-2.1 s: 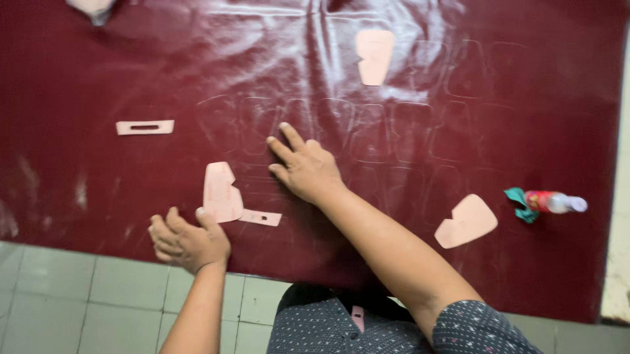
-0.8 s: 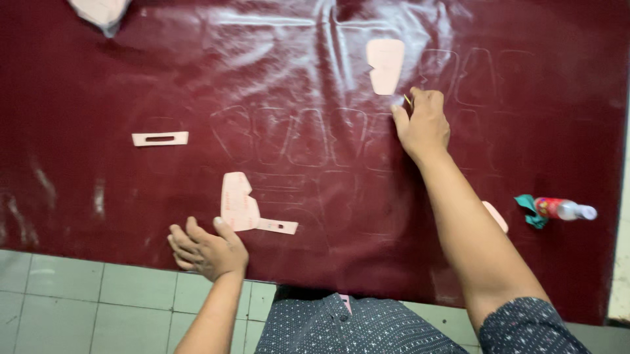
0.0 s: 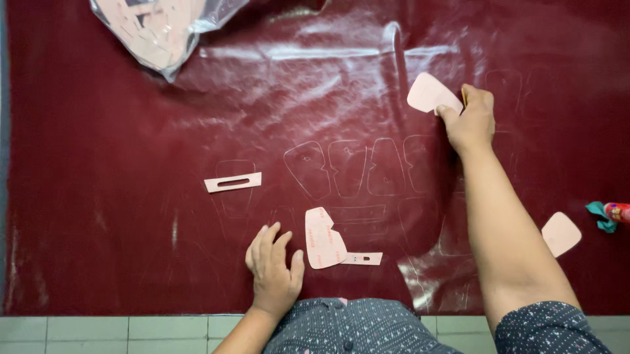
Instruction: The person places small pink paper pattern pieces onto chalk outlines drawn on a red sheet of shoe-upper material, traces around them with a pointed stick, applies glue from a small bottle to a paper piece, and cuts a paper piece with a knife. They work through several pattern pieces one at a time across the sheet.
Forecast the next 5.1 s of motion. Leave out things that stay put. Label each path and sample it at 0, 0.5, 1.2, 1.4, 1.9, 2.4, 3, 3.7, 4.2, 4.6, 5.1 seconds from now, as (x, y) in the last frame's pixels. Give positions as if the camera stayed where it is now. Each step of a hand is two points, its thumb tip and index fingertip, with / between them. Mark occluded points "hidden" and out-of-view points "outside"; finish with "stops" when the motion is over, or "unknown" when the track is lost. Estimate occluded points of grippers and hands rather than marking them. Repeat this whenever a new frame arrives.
plain pink notched pattern piece: (433, 95) (353, 168) (348, 164) (348, 164) (350, 163) (350, 163) (350, 163) (350, 164) (350, 167) (357, 182) (385, 196)
thin yellow pointed stick: (464, 97) (424, 133) (368, 184) (368, 184) (376, 168) (384, 152) (383, 152) (383, 151) (398, 169) (359, 217) (415, 242)
left hand: (300, 256)/(287, 235) (346, 203)/(340, 172) (337, 192)/(332, 161) (341, 198)/(332, 162) (344, 199)/(336, 165) unknown
right hand: (439, 107)/(465, 84) (355, 194)/(366, 169) (356, 194)/(366, 162) (356, 194)/(366, 163) (396, 163)/(390, 156) (380, 156)/(376, 148) (377, 155)/(373, 147) (377, 154)/(372, 146) (386, 170)/(382, 172) (362, 225)/(357, 206) (413, 249)/(413, 235)

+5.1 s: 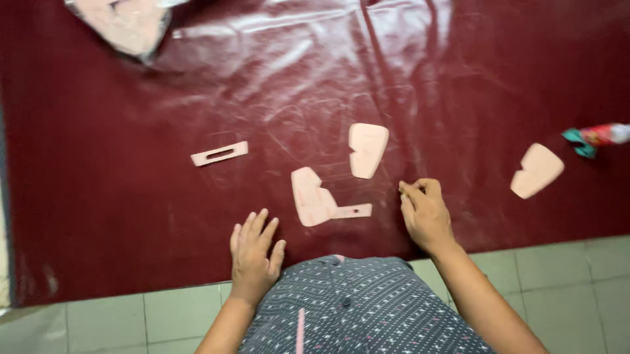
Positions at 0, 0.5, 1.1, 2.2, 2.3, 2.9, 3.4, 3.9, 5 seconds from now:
pink pattern strip with long slot: (219, 153) (219, 153) (219, 153) (219, 153) (219, 153) (219, 153) (219, 153) (219, 153) (177, 146)
small bottle with red label: (602, 135) (602, 135) (615, 133) (224, 229) (206, 227) (172, 219) (175, 203) (178, 196) (178, 189)
small teal cloth: (578, 143) (578, 143) (594, 134) (283, 233) (257, 233) (204, 218) (209, 206) (210, 202) (246, 135)
thin yellow pointed stick: (402, 190) (454, 171) stops
left hand: (284, 243)/(275, 219) (325, 244)/(315, 215) (317, 242)/(298, 216) (227, 248)/(228, 224) (204, 246)/(206, 221) (166, 234)/(153, 204) (153, 213)/(155, 185) (160, 210)/(160, 180) (186, 195)/(167, 157)
right hand: (401, 198)/(400, 185) (551, 140)/(572, 141) (610, 131)/(619, 132) (285, 220)/(291, 222) (264, 222)/(266, 220) (215, 219)/(212, 211) (221, 204)/(216, 196) (219, 198)/(214, 188) (249, 139)/(247, 134)

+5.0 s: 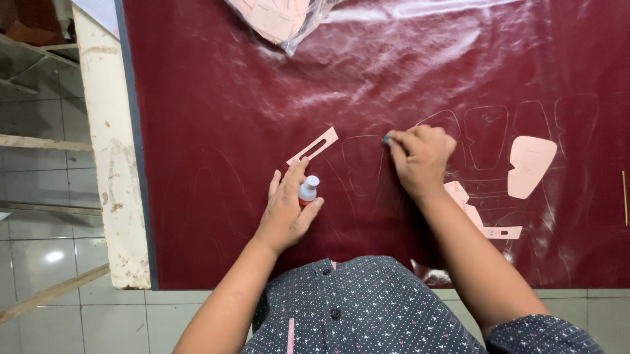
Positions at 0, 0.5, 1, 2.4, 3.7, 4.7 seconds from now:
small teal cloth: (387, 140) (377, 133) (352, 142) hidden (371, 180) (376, 167)
right hand: (389, 143)/(389, 139) (376, 136)/(378, 135) (358, 143)/(357, 139) (362, 166)/(352, 159) (385, 188)/(381, 183) (389, 192)/(382, 184)

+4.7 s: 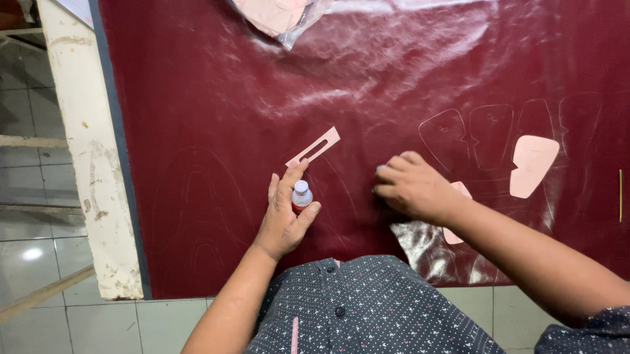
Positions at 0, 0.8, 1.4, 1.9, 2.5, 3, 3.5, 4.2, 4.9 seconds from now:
plain pink notched pattern piece: (534, 164) (534, 164) (534, 164) (534, 164) (512, 151) outside hidden hidden hidden
pink notched pattern piece with red print: (459, 197) (459, 197) (459, 197) (447, 211) (503, 174) outside hidden hidden hidden
pink pattern strip with long slot: (314, 148) (314, 148) (314, 148) (314, 148) (314, 148) (314, 148) (314, 148) (314, 148) (296, 151)
small bottle with red label: (301, 196) (301, 196) (291, 206) (307, 224) (300, 216) (325, 235) (359, 202) stops
small teal cloth: (380, 169) (361, 192) (557, 173) stops
clear plastic bag of pattern pieces: (278, 17) (278, 17) (278, 17) (278, 17) (278, 17) (278, 17) (278, 17) outside (355, 13)
left hand: (318, 206)/(300, 165) (318, 206)/(301, 164) (306, 209)/(284, 178) (320, 227)/(306, 203) (313, 220)/(302, 199) (336, 235)/(318, 215) (356, 214)/(337, 180) (304, 67)/(320, 54) (279, 115)/(254, 87)
right hand: (392, 192)/(385, 185) (373, 199)/(367, 195) (548, 182)/(566, 178) (458, 220)/(481, 211) (488, 175)/(522, 163) outside outside outside outside

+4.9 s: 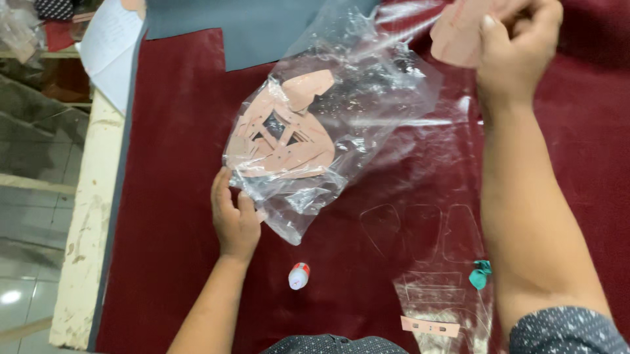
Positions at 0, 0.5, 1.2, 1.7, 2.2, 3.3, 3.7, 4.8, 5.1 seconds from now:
pink pattern strip with long slot: (246, 224) (246, 224) (247, 225) (379, 331) (347, 328) (504, 204) stops
pink pattern strip with two holes: (430, 326) (430, 326) (430, 326) (430, 326) (430, 326) (430, 326) (430, 326) (410, 312) (326, 265)
small bottle with red label: (298, 275) (298, 275) (298, 275) (298, 275) (298, 275) (377, 230) (432, 201) stops
small teal cloth: (480, 274) (480, 274) (480, 274) (480, 274) (473, 268) (500, 217) stops
thin yellow pointed stick: (553, 303) (553, 303) (553, 303) (553, 303) (553, 303) (553, 303) (556, 297) (432, 328) (344, 275)
clear plastic bag of pattern pieces: (305, 128) (297, 134) (420, 63) (411, 99) (411, 99) (411, 99) (411, 99) (411, 99) hidden
left hand: (242, 193)/(227, 170) (238, 238)/(227, 220) (243, 236)/(237, 236) (362, 344)/(361, 337) (333, 339)/(334, 334) (387, 236)/(374, 211) (442, 213)/(432, 183) (206, 285)/(191, 261) (216, 286)/(206, 261)
right hand: (487, 23)/(515, 0) (383, 112)/(386, 99) (493, 55)/(501, 47) outside/(396, 317) (478, 273)/(482, 266) (536, 292)/(565, 287) (546, 298)/(560, 293) (419, 321)/(426, 314) (348, 272)/(352, 264)

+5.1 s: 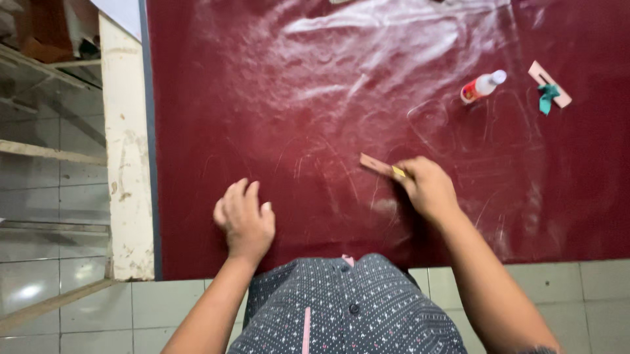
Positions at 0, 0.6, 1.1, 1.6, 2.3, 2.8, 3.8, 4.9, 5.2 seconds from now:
pink pattern strip with two holes: (380, 166) (364, 139) stops
thin yellow pointed stick: (400, 172) (412, 154) (385, 158) (380, 157) (383, 158) (386, 158) (384, 156) (394, 147) (382, 118)
left hand: (269, 207)/(255, 184) (359, 191)/(356, 159) (366, 193)/(365, 162) (372, 198)/(369, 161) (372, 198)/(366, 159) (371, 198)/(365, 160) (371, 198)/(365, 160) (378, 195)/(375, 154) (378, 197)/(374, 155)
right hand: (397, 176)/(398, 170) (412, 166)/(410, 154) (374, 175)/(382, 150) (376, 175)/(382, 150) (374, 177)/(387, 149) (374, 176)/(394, 149) (374, 176)/(387, 149) (390, 165)/(394, 145) (386, 139)/(384, 135)

